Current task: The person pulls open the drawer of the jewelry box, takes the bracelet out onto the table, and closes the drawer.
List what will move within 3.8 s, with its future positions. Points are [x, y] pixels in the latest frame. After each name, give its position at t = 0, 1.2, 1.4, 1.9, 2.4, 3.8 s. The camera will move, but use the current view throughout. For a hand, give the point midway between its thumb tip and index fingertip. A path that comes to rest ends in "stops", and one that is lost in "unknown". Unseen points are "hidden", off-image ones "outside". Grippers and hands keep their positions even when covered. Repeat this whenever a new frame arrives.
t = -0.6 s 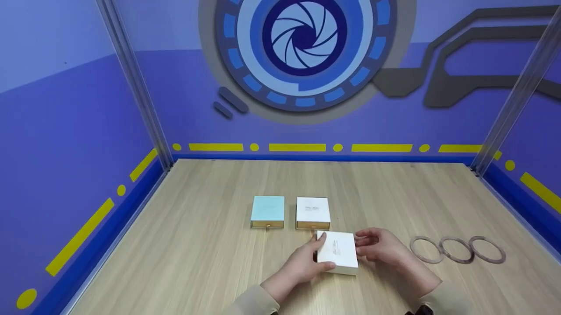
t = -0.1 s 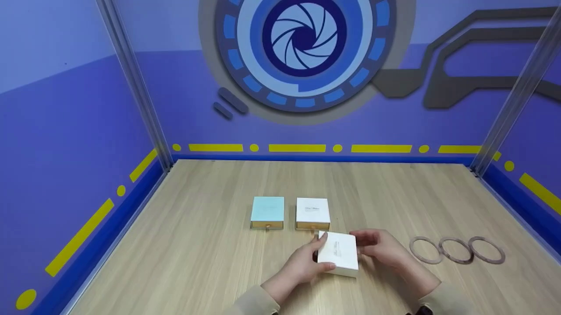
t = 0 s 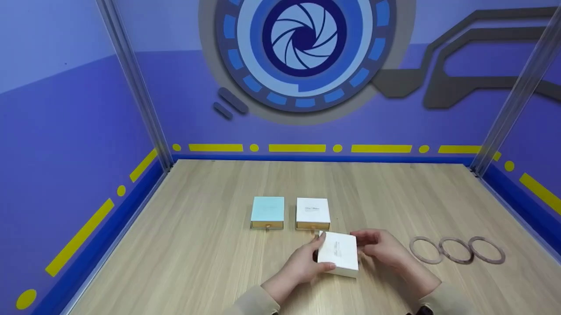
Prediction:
left hand: [333, 250] [320, 242] [320, 242] [326, 246] [327, 246] unknown
right hand: [358, 246] [358, 260] [358, 259] [355, 249] [354, 249] unknown

